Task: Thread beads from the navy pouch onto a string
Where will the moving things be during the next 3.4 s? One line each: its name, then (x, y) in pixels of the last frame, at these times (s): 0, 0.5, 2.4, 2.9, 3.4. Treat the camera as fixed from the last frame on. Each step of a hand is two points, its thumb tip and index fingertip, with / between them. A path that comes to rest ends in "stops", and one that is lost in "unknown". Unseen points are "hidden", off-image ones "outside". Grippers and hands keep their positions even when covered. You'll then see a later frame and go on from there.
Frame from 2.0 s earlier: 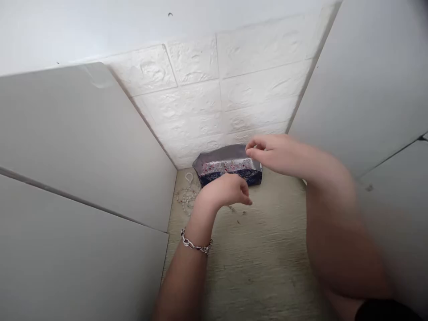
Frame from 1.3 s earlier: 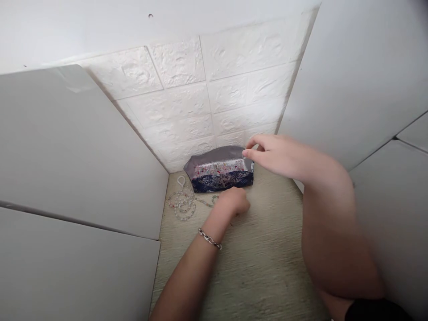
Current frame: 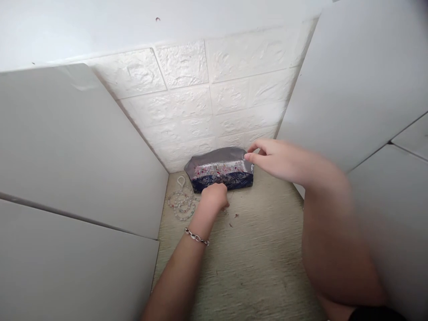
long string of pale beads: (184, 204) (202, 203) (230, 201) (186, 192) (206, 143)
left hand: (225, 206)/(222, 199) (229, 180)/(229, 187) (161, 137)/(190, 149) (183, 149)/(184, 152) (178, 156)/(178, 157)
right hand: (248, 155)/(251, 159) (230, 150)/(226, 149) unknown

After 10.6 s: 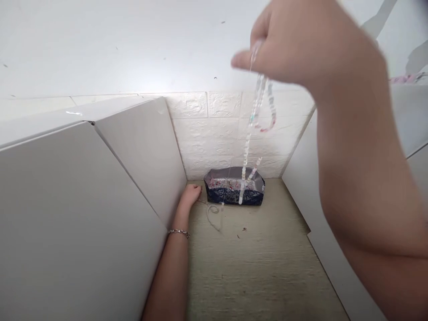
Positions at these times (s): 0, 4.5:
long string of pale beads: (250, 134) (228, 209)
left hand: (202, 188)/(202, 193) (208, 149)/(214, 137)
right hand: (241, 67)/(261, 77) outside

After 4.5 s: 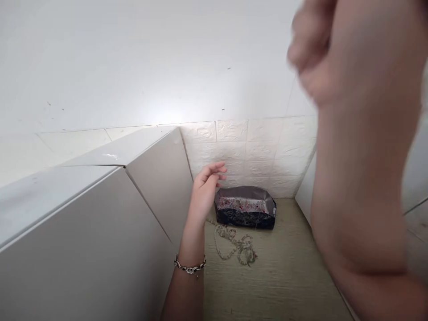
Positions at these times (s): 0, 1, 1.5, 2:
right hand: outside/(271, 27) (234, 199)/(237, 202) (243, 178)/(247, 182) (242, 184)/(246, 187)

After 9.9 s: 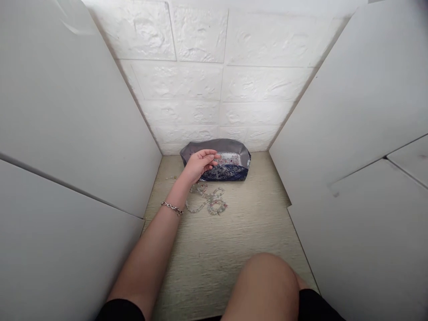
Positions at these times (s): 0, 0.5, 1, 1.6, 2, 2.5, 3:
left hand: (215, 157)/(216, 154) (215, 157)/(216, 150) (204, 155)/(205, 157) (203, 158)/(203, 160) (204, 159)/(205, 160) (206, 158)/(209, 153) (206, 158)/(209, 154)

